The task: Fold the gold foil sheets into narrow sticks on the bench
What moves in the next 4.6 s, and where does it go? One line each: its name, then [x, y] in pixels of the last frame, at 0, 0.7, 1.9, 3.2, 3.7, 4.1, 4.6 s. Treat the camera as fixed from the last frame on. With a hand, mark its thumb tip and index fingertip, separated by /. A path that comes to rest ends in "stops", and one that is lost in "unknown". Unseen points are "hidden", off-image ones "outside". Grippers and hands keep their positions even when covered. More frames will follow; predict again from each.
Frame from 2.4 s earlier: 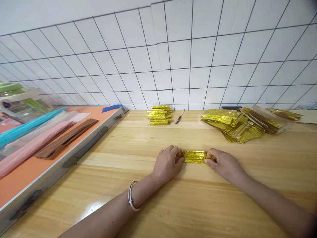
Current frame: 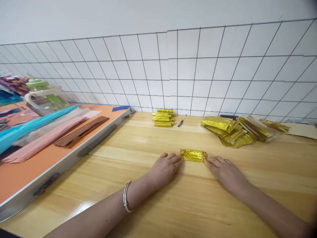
gold foil sheet: [193, 155] [193, 164] [190, 162] stops
left hand: [177, 168]/[186, 160] [189, 161]/[187, 159] [184, 172]/[185, 159] [179, 167]/[180, 168] [178, 163]/[176, 166] [178, 163]/[175, 165] [179, 163]/[181, 161]
right hand: [217, 168]/[205, 161] [194, 189]/[192, 185] [204, 160]/[196, 153] [205, 163]/[202, 164] [203, 160]/[204, 164] [203, 160]/[205, 163] [203, 160]/[200, 158]

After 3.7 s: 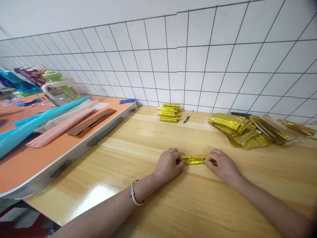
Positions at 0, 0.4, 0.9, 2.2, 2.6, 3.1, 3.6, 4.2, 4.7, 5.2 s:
left hand: [181, 161]/[180, 164] [181, 161]/[179, 163] [182, 161]/[185, 159] [184, 163]/[187, 162] [183, 165]/[187, 162] [184, 169]/[188, 166] [184, 168]/[185, 168] [183, 166]/[184, 165] [180, 158]/[182, 159] [179, 157]/[180, 157]
right hand: [209, 160]/[209, 164] [208, 160]/[210, 163] [208, 160]/[205, 157] [208, 161]/[203, 158] [208, 161]/[202, 160] [211, 165]/[202, 160] [209, 164]/[203, 162] [211, 163]/[205, 163] [207, 157]/[208, 161] [206, 155]/[209, 158]

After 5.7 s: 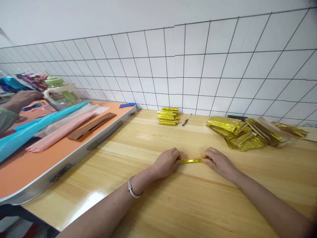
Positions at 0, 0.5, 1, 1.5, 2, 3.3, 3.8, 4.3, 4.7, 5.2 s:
gold foil sheet: [192, 161] [193, 160] [197, 160] [201, 157] [201, 157] [202, 153] [208, 144] [186, 118] [187, 124] [183, 128]
left hand: [179, 160]/[179, 161] [179, 161]/[182, 161] [185, 161]/[189, 159] [196, 159]/[195, 160] [194, 159]/[196, 161] [187, 155]/[191, 155] [204, 151]/[204, 157] [190, 128]/[189, 135] [191, 135]/[190, 142] [184, 133]/[185, 137]
right hand: [205, 159]/[205, 159] [209, 162]/[205, 163] [214, 161]/[210, 165] [208, 159]/[206, 160] [206, 160]/[207, 166] [216, 155]/[218, 159] [213, 145]/[212, 148] [186, 116]/[184, 124] [188, 111]/[183, 115] [184, 117]/[180, 115]

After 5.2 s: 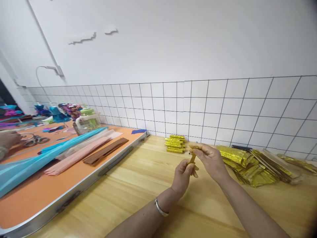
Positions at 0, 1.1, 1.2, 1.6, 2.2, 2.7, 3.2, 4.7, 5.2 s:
gold foil sheet: [193, 159] [183, 152] [180, 148] [193, 154] [193, 150] [197, 160] [194, 158] [204, 176] [204, 176]
left hand: [193, 163]/[194, 167] [175, 144]/[174, 148] [166, 138]/[165, 142] [181, 151]/[180, 155] [190, 158]/[192, 163] [198, 169]/[195, 175] [196, 165]/[198, 167] [200, 176]/[198, 179] [203, 179]/[201, 177]
right hand: [195, 150]/[191, 147] [192, 159]/[193, 163] [193, 158]/[195, 163] [219, 138]/[216, 139] [193, 151]/[192, 157] [201, 145]/[195, 147] [195, 149]/[192, 148] [204, 178]/[207, 169] [207, 178]/[207, 168]

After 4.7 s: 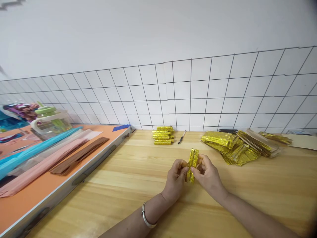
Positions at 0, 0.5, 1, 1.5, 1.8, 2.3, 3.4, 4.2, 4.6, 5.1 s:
gold foil sheet: [192, 165] [192, 165] [193, 164] [194, 165] [194, 165] [193, 169] [195, 168] [194, 171] [194, 175] [193, 177]
left hand: [188, 167]/[187, 170] [191, 169]/[190, 167] [190, 167]/[188, 166] [187, 167]/[185, 166] [190, 169]/[187, 160] [187, 166]/[187, 155] [187, 164]/[187, 161] [188, 165]/[186, 162] [188, 165]/[186, 160] [191, 167]/[192, 158]
right hand: [193, 167]/[195, 157] [196, 167]/[196, 156] [195, 165]/[196, 156] [197, 163]/[194, 164] [199, 163]/[193, 163] [196, 166]/[189, 157] [201, 162]/[190, 157] [196, 165]/[191, 173] [195, 166]/[190, 174] [194, 167]/[187, 174]

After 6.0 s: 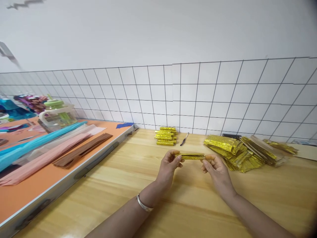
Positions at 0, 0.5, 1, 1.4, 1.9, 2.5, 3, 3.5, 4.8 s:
gold foil sheet: [192, 157] [193, 160] [196, 166] stops
left hand: [181, 157]/[179, 153] [186, 163]/[182, 161] [194, 176]/[188, 174] [195, 174]/[189, 173] [194, 171]/[189, 172] [192, 169]/[191, 168] [190, 167]/[191, 168] [190, 168]/[190, 168] [191, 171]/[193, 169]
right hand: [205, 161]/[205, 159] [205, 161]/[205, 158] [202, 164]/[204, 161] [199, 167]/[201, 165] [202, 163]/[201, 165] [202, 164]/[201, 166] [200, 165]/[199, 165] [200, 166]/[199, 167] [200, 166]/[201, 169]

